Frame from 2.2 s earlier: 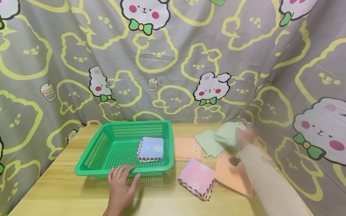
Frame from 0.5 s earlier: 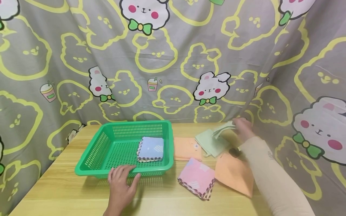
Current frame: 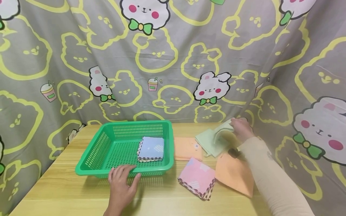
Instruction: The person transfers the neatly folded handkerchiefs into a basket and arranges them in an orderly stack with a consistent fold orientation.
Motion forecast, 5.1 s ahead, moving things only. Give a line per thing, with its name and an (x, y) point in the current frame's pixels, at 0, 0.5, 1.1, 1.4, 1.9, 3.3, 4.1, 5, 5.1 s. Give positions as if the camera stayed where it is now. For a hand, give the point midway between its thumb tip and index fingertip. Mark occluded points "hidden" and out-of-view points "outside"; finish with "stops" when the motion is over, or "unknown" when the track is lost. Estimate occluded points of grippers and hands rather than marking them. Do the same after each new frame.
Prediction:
light green folded handkerchief: hidden hidden (221, 127) (219, 127) (217, 126) (205, 124) (201, 123) (198, 121) (198, 121)

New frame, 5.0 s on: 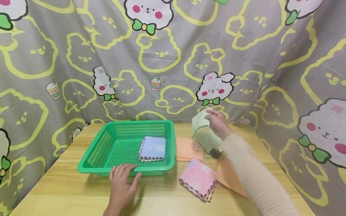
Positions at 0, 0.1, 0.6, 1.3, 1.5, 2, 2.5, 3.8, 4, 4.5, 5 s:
light green folded handkerchief: (201, 121) (200, 121) (198, 120) (193, 118) (191, 119) (187, 118) (185, 118) (178, 118) (177, 118) (176, 118) (171, 118)
right hand: (206, 114) (206, 114) (204, 112) (199, 111) (197, 111) (193, 111) (191, 110) (182, 112) (181, 112) (179, 110) (176, 110)

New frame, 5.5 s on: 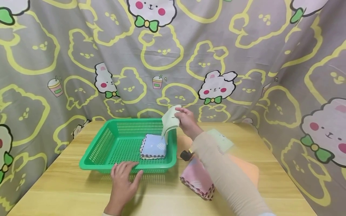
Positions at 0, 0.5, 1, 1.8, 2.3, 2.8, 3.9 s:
light green folded handkerchief: (170, 120) (168, 122) (163, 127) (158, 130) (151, 131) (149, 133) (156, 144)
right hand: (174, 112) (171, 115) (167, 120) (161, 124) (154, 126) (152, 128) (154, 132)

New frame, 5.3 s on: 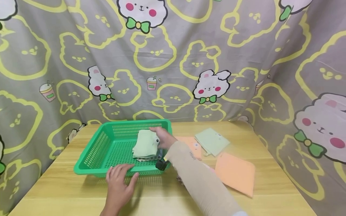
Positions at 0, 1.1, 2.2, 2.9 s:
right hand: (148, 131) (153, 127) (195, 126) (216, 140)

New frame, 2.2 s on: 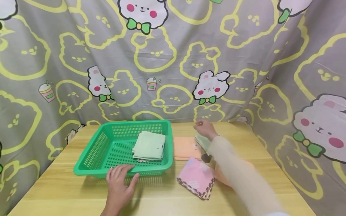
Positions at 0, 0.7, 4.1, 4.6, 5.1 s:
light green folded handkerchief: (204, 142) (204, 142) hidden (216, 139) hidden
right hand: (195, 126) (216, 140) unknown

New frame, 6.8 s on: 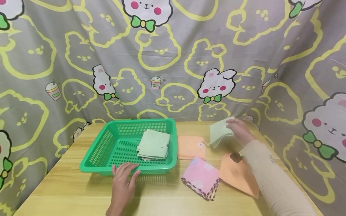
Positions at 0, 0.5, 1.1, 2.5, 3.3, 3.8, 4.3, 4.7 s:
light green folded handkerchief: (221, 131) (220, 129) (218, 127) (211, 123) (205, 122) (202, 122) (199, 121) (196, 120)
right hand: (228, 125) (227, 122) (225, 120) (218, 117) (213, 115) (210, 115) (206, 114) (203, 114)

